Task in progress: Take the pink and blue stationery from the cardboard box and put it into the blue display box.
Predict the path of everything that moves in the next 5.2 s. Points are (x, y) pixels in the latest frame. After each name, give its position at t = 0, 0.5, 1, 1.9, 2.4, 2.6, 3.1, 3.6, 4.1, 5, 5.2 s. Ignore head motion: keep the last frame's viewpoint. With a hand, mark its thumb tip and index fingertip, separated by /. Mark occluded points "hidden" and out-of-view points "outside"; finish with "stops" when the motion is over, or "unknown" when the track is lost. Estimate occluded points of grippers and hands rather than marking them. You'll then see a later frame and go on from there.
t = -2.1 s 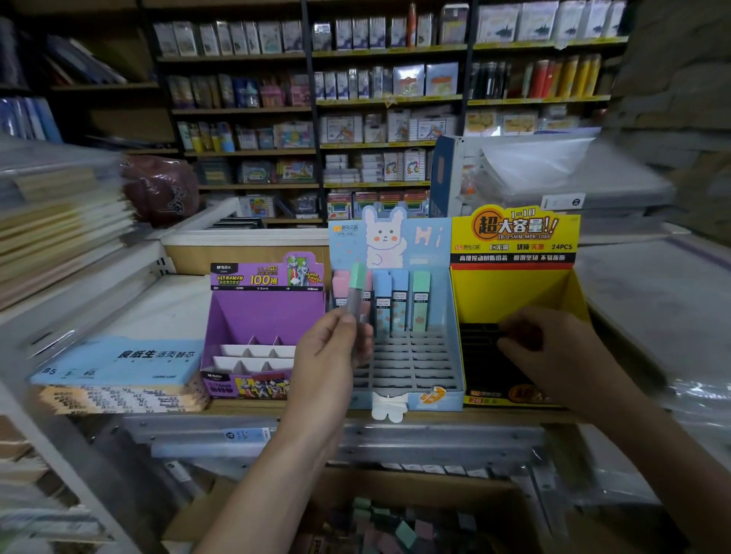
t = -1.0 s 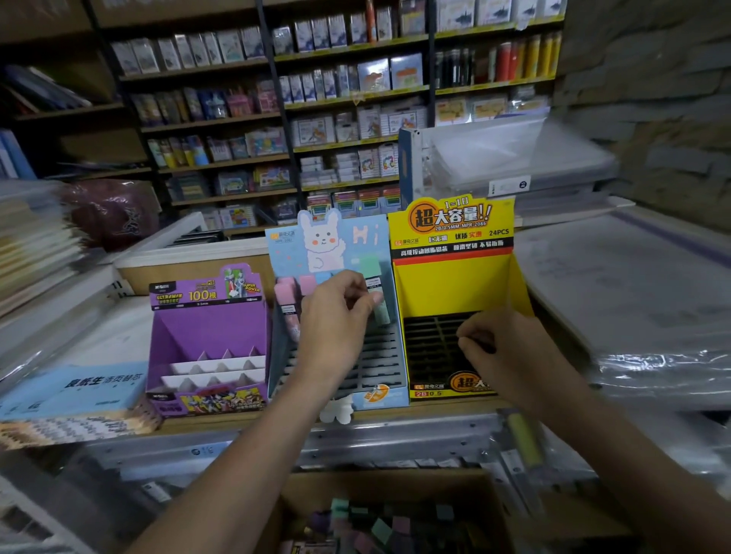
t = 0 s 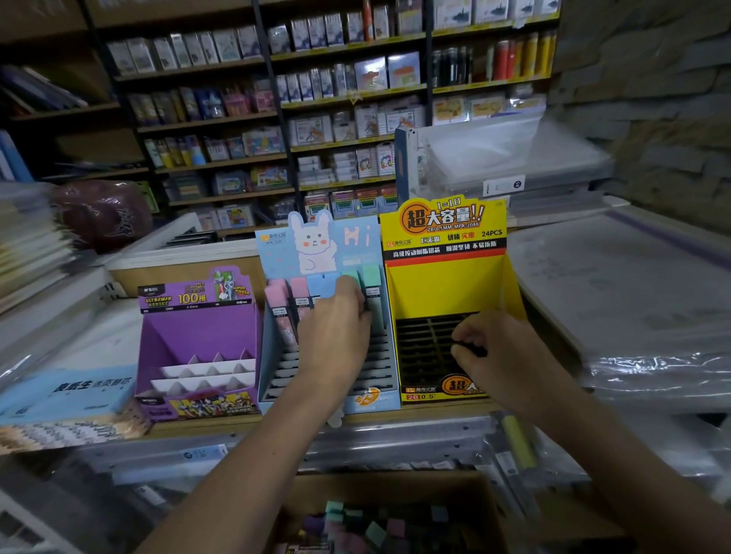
blue pencil lead case: hidden hidden hidden hidden hidden outside outside outside outside (324, 549) (323, 541)
blue pencil lead case: hidden hidden hidden hidden hidden hidden hidden hidden outside (323, 540) (316, 531)
pink pencil lead case: hidden hidden hidden hidden hidden hidden hidden hidden outside (311, 533) (295, 518)
left hand: (365, 306)/(356, 298) (364, 292)/(372, 260) (346, 387)/(354, 388) outside outside outside outside outside outside (322, 517)/(344, 509) (308, 501)/(331, 501)
right hand: (453, 342)/(451, 333) (454, 342)/(449, 335) (424, 374)/(416, 373) outside outside outside outside outside outside (322, 539)/(320, 539) (323, 526)/(317, 526)

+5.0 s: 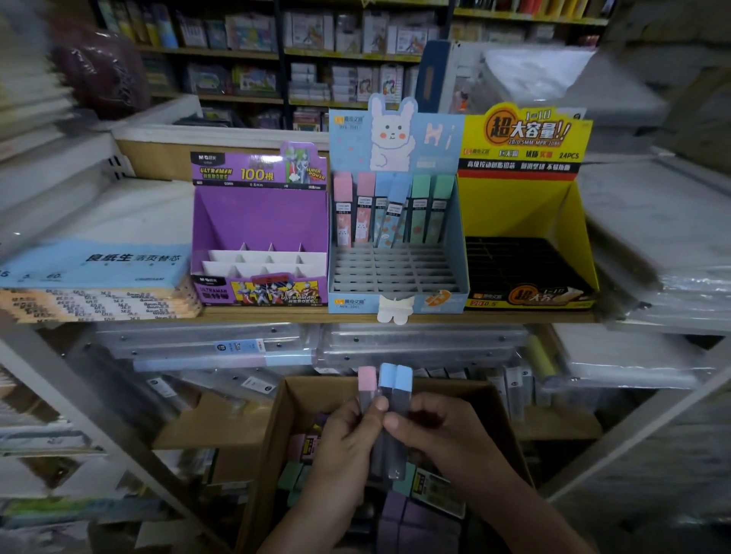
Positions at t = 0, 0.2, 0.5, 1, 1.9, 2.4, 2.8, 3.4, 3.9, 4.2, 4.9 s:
blue pencil lead case: (400, 420) (409, 411) (442, 355) (434, 212) (404, 212) stops
blue pencil lead case: (384, 418) (381, 409) (377, 373) (365, 300) (364, 285) (363, 285) (381, 283) (397, 278) (419, 227) (416, 206) (385, 212)
pink pencil lead case: (368, 414) (360, 398) (352, 361) (339, 285) (339, 269) (339, 271) (358, 266) (367, 277) (327, 280) (319, 282) (313, 281)
left hand: (383, 399)/(394, 397) (376, 384)/(392, 387) (372, 350)/(380, 349) (361, 277)/(370, 289) (359, 262)/(370, 271) (359, 263)/(369, 272) (380, 260)/(388, 265) (398, 271)/(405, 276) (339, 260)/(354, 285) (315, 270)/(344, 273) (316, 265)/(338, 267)
right hand: (388, 415)/(384, 416) (398, 403)/(389, 403) (442, 346)/(428, 317) (440, 185)/(448, 168) (417, 186)/(416, 171) (420, 190)/(408, 172) (394, 224)/(394, 246) (411, 226)/(389, 217) (433, 196)/(445, 175) (430, 180)/(436, 166) (394, 195)/(398, 168)

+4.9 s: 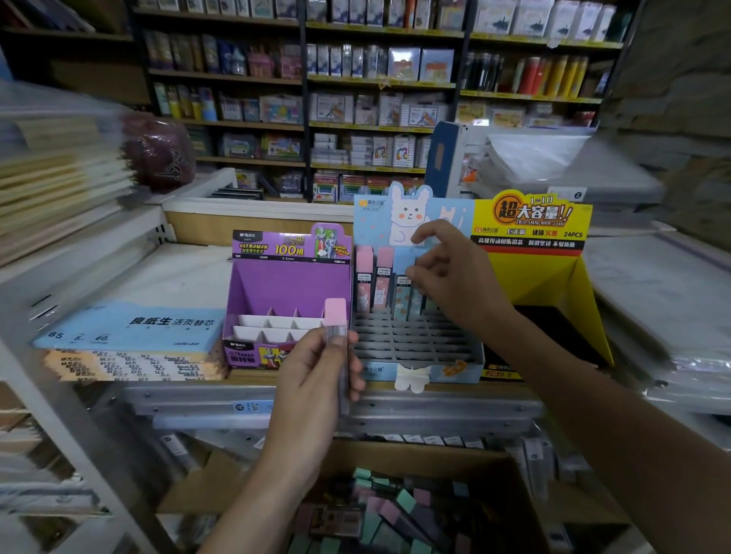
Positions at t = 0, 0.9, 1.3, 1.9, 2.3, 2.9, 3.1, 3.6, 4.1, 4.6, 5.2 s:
pink pencil lead case: (337, 354) (359, 293) (372, 272) (356, 279) (356, 282) (358, 283) (358, 284) (360, 272) stops
left hand: (339, 337)/(360, 338) (379, 285)/(368, 296) (396, 266)/(388, 268) (382, 272)/(380, 270) (361, 268)/(375, 273) (381, 254)/(382, 257) (378, 263)/(381, 255) (406, 326)/(413, 328) outside outside outside
right hand: (411, 270)/(415, 247) (535, 338)/(530, 339) (541, 341)/(542, 357) (541, 339)/(541, 355) (541, 338)/(541, 356) (542, 337)/(540, 355) (540, 338)/(541, 356) (529, 352)/(524, 368) (458, 535)/outside outside outside

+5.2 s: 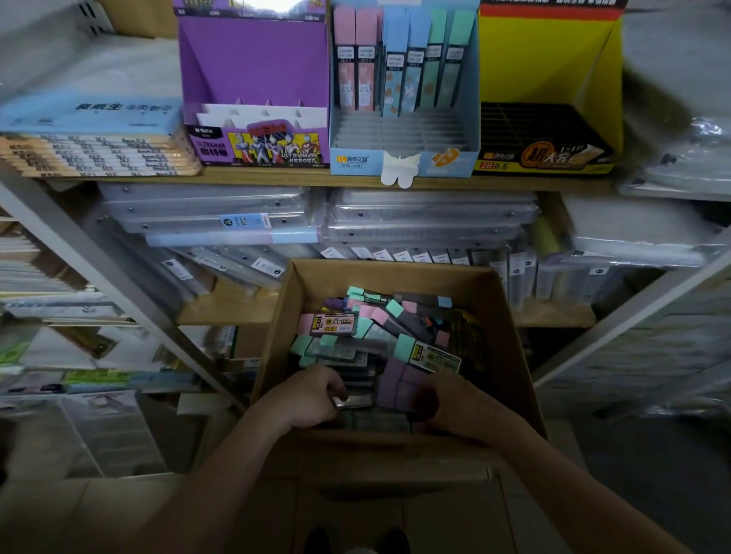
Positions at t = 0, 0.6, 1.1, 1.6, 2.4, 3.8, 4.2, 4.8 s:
pink pencil lead case: hidden hidden hidden (408, 321) (395, 328) (395, 318) (395, 312) (396, 302)
pink pencil lead case: hidden hidden hidden hidden hidden (376, 317) (378, 316) (362, 297)
pink pencil lead case: hidden hidden hidden hidden hidden (370, 276) (376, 275) (372, 260)
left hand: (340, 417)/(350, 393) (344, 417)/(345, 400) (344, 415)/(347, 395) (347, 353)/(347, 337) (360, 348)/(361, 324) (378, 301)/(388, 291) (379, 289)/(393, 295) (387, 292)/(393, 286)
right hand: (416, 420)/(411, 394) (462, 408)/(456, 401) (443, 423)/(433, 415) (414, 332)/(408, 327) (397, 332)/(397, 318) (384, 306)/(380, 303) (384, 291)/(381, 297) (393, 295)/(383, 285)

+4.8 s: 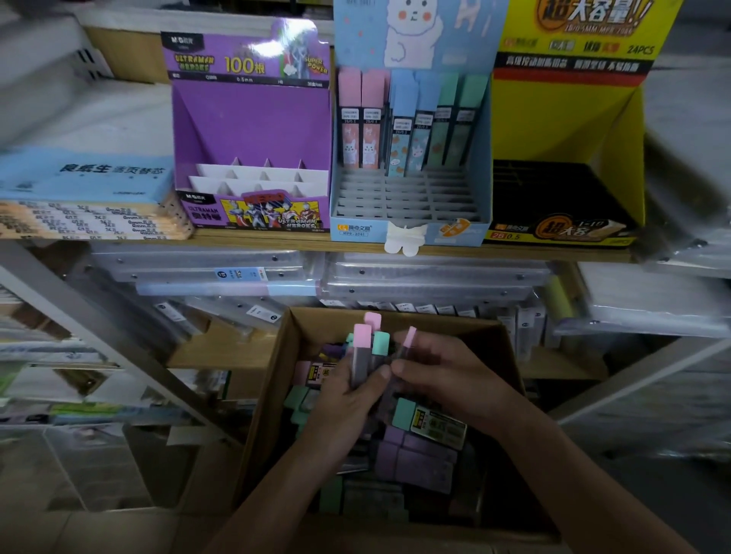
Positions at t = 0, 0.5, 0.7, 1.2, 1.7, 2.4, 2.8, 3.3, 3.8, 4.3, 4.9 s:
pink pencil lead case: (396, 372) (392, 358) (401, 353) (427, 249) (388, 119) (366, 114) (350, 120) (350, 126) (350, 123) (355, 112) (355, 112)
green pencil lead case: (377, 371) (374, 354) (383, 350) (339, 284) (313, 229) (311, 202) (316, 204) (317, 204) (324, 208) (345, 195) (393, 190)
pink pencil lead case: (360, 366) (354, 354) (361, 348) (310, 278) (273, 224) (270, 200) (277, 201) (278, 202) (285, 207) (302, 195) (324, 201)
pink pencil lead case: (372, 324) (366, 307) (377, 298) (327, 247) (286, 197) (284, 175) (290, 176) (291, 178) (298, 182) (320, 169) (340, 176)
left hand: (388, 362)/(394, 353) (393, 354)/(398, 335) (406, 352)/(413, 328) (349, 288)/(351, 300) (320, 222)/(330, 218) (316, 200)/(327, 193) (320, 199)/(332, 193) (320, 196)/(331, 186) (325, 201)/(336, 191) (349, 190)/(359, 190) (372, 198)/(382, 203)
right hand: (394, 365)/(383, 351) (396, 344)/(406, 307) (403, 331)/(414, 300) (435, 225)/(444, 202) (409, 81)/(414, 65) (369, 75)/(371, 56) (358, 81)/(365, 65) (357, 89)/(360, 86) (353, 81)/(360, 86) (348, 109)/(371, 160) (409, 118)/(421, 122)

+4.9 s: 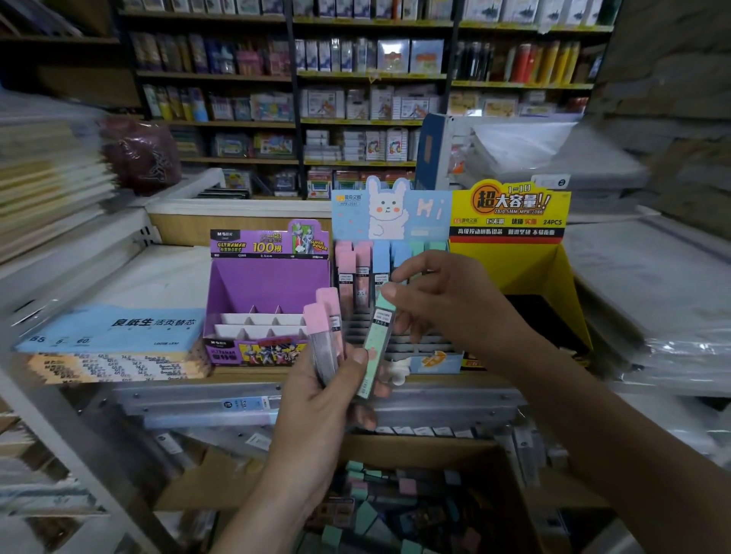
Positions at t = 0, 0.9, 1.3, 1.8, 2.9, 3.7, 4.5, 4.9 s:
green pencil lead case: (376, 343) (407, 270) (432, 268) (435, 269) (435, 276) (435, 259) hidden hidden
pink pencil lead case: (323, 351) (310, 349) (327, 352) (341, 348) (356, 344) (382, 326) (371, 270) (365, 278)
pink pencil lead case: (336, 331) (306, 303) (309, 331) (322, 327) (337, 326) (355, 325) (325, 332) (310, 332)
left hand: (361, 347)/(369, 349) (339, 343)/(337, 359) (331, 349)/(339, 350) (340, 343)/(348, 349) (354, 339)/(364, 348) (383, 347)/(381, 343) (332, 339)/(346, 336) (318, 337)/(329, 339)
right hand: (385, 287)/(395, 287) (417, 248)/(423, 232) (438, 247)/(439, 233) (445, 249)/(444, 233) (439, 258)/(432, 245) (385, 303)/(389, 306) (384, 243)/(388, 239) (372, 251)/(372, 247)

